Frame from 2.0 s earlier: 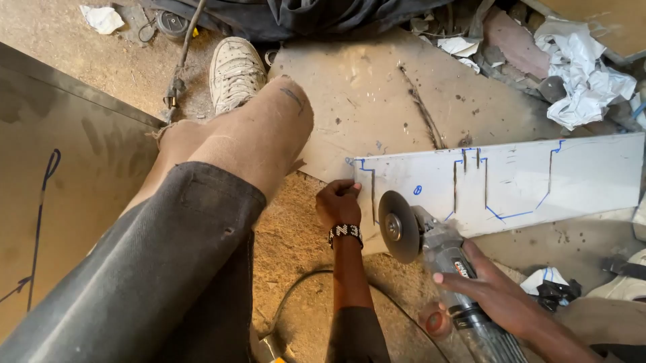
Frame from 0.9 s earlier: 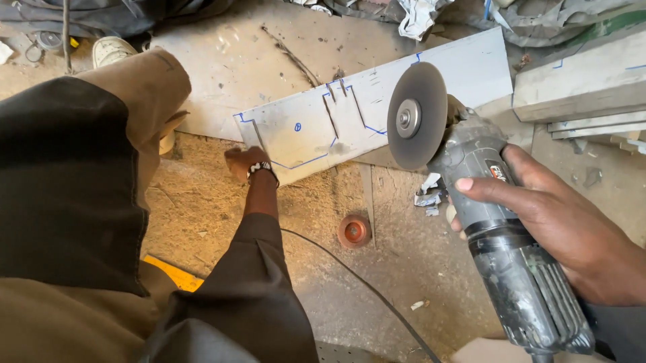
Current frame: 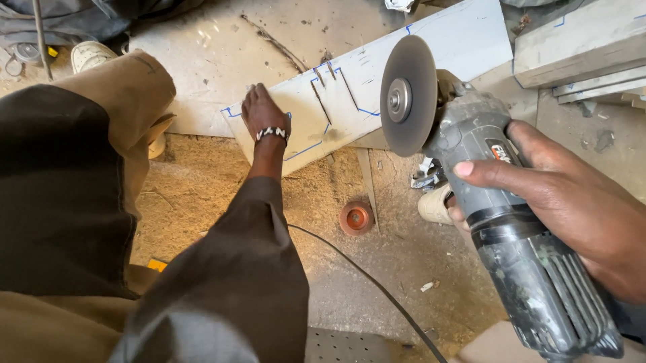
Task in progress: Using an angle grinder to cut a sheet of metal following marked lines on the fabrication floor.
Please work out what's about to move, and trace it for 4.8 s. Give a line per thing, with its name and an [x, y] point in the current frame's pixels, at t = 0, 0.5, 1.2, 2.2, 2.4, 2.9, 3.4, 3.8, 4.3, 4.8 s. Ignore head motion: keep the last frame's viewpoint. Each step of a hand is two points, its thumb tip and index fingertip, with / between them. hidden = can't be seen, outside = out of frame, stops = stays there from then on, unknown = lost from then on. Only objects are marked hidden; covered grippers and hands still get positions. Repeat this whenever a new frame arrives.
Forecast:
grey angle grinder: [495, 200] [500, 193] [488, 161] [428, 172] [426, 205] [433, 227] [443, 233] [403, 224] [402, 218] [398, 208]
long metal sheet with blue markings: [369, 91] [371, 94] [393, 129] [297, 122] [304, 124] [302, 124] [295, 138] [286, 141] [293, 142] [296, 143]
left hand: [280, 115]/[259, 87] [293, 121]/[274, 97] [338, 169]/[325, 159] [296, 187]/[286, 199] [312, 189]/[303, 197] [307, 193]/[305, 197] [292, 208]/[289, 209] [292, 220]/[290, 210] [299, 223]/[292, 213] [305, 222]/[299, 216]
right hand: [470, 169]/[462, 142] [478, 161]/[485, 135] [482, 135]/[470, 113] [415, 149]/[415, 130] [407, 190]/[404, 165] [416, 218]/[432, 185] [421, 236]/[418, 180] [376, 224]/[389, 172] [380, 219]/[395, 169] [378, 206]/[390, 170]

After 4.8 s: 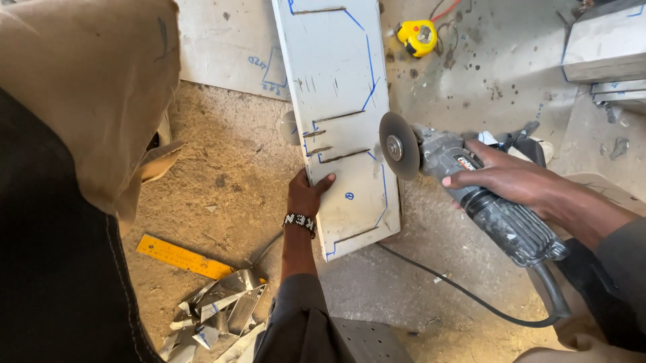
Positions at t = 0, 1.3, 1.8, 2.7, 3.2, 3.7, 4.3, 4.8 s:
grey angle grinder: [468, 188] [474, 252] [472, 252] [471, 252] [468, 254] [465, 250] stops
long metal sheet with blue markings: [336, 86] [334, 107] [335, 109] [336, 107] [337, 105] [336, 98] [338, 99] [338, 94]
right hand: [452, 184]/[460, 143] [461, 251]/[456, 232] [456, 251]/[464, 215] [456, 250]/[468, 212] [450, 251]/[452, 232] [449, 246]/[459, 217] [455, 238]/[459, 222] [443, 244]/[456, 239]

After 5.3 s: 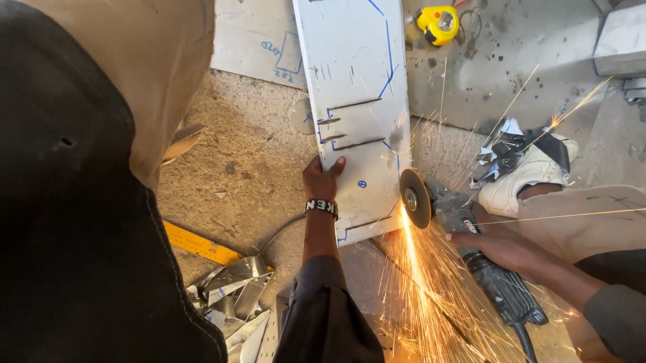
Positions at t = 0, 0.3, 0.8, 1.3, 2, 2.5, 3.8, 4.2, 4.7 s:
grey angle grinder: [467, 245] [469, 238] [468, 234] [468, 237] [469, 227] [466, 230] [464, 223] [463, 228] [467, 222]
right hand: [453, 241]/[464, 230] [455, 233]/[470, 206] [452, 229]/[475, 196] [460, 222]/[455, 228] [453, 218]/[479, 188] [444, 223]/[472, 197] [450, 212]/[478, 179] [434, 223]/[472, 185] [449, 217]/[478, 183]

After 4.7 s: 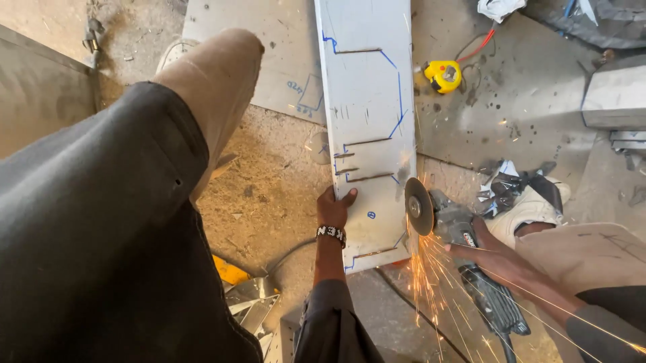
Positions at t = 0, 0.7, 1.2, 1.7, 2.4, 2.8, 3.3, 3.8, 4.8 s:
grey angle grinder: [466, 256] [468, 264] [468, 267] [482, 206] [480, 181] [478, 195] [465, 196] stops
long metal sheet with blue markings: [369, 119] [369, 116] [369, 120] [367, 120] [366, 120] [355, 151] [359, 145] stops
left hand: [354, 194]/[349, 190] [354, 192]/[347, 187] [354, 194]/[347, 190] [356, 198]/[346, 193] [337, 117]/[315, 124] [328, 153]/[320, 161] [326, 148]/[323, 154] [326, 150]/[324, 153] [327, 150]/[322, 148]
right hand: [450, 251]/[476, 219] [453, 260]/[474, 227] [454, 262]/[464, 235] [470, 203]/[494, 173] [462, 170]/[477, 148] [461, 188]/[462, 162] [452, 193]/[453, 159] stops

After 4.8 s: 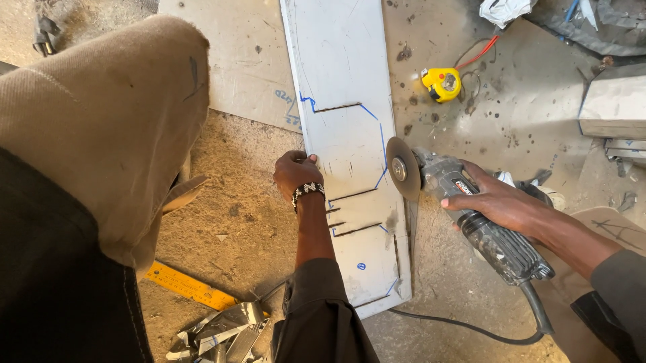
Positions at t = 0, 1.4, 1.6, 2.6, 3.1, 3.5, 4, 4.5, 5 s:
grey angle grinder: [463, 209] [456, 207] [453, 207] [449, 196] [448, 190] [447, 181] [445, 171] [466, 203] [467, 215]
left hand: [312, 159]/[306, 158] [316, 160]/[310, 158] [314, 161]/[309, 158] [314, 160]/[313, 164] [318, 161]/[311, 162] [318, 161]/[313, 162] [319, 160]/[313, 161] [326, 155]/[310, 158] [327, 156]/[310, 160]
right hand: [448, 205]/[449, 166] [422, 203]/[452, 165] [421, 204]/[453, 165] [435, 192]/[440, 165] [429, 184]/[453, 149] [431, 176]/[452, 142] [423, 166]/[449, 134] [451, 199]/[457, 173] [452, 212]/[454, 187]

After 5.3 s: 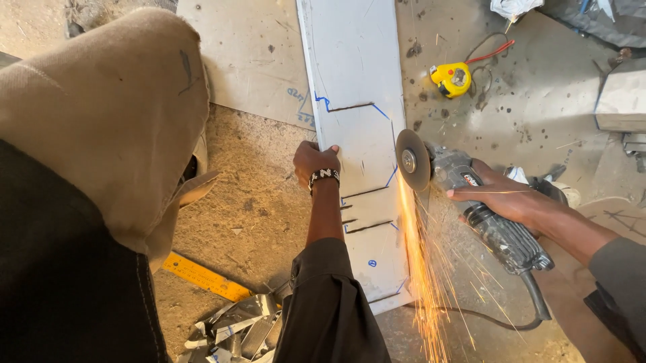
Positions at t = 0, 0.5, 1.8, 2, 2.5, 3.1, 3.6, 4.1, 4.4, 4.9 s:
grey angle grinder: [469, 199] [456, 196] [459, 202] [461, 195] [458, 196] [470, 174] [462, 185] [458, 184] [455, 182] [453, 184]
left hand: [335, 147]/[322, 152] [333, 148]/[320, 152] [334, 148]/[323, 153] [335, 149]/[323, 153] [335, 149]/[325, 155] [340, 147]/[324, 154] [332, 150]/[326, 141] stops
right hand: [455, 197]/[458, 175] [446, 190]/[455, 169] [449, 197]/[457, 171] [447, 189]/[456, 163] [443, 190]/[456, 164] [457, 167]/[458, 144] [448, 179]/[453, 153] [444, 178]/[451, 150] [439, 178]/[442, 158] [437, 179]/[442, 157]

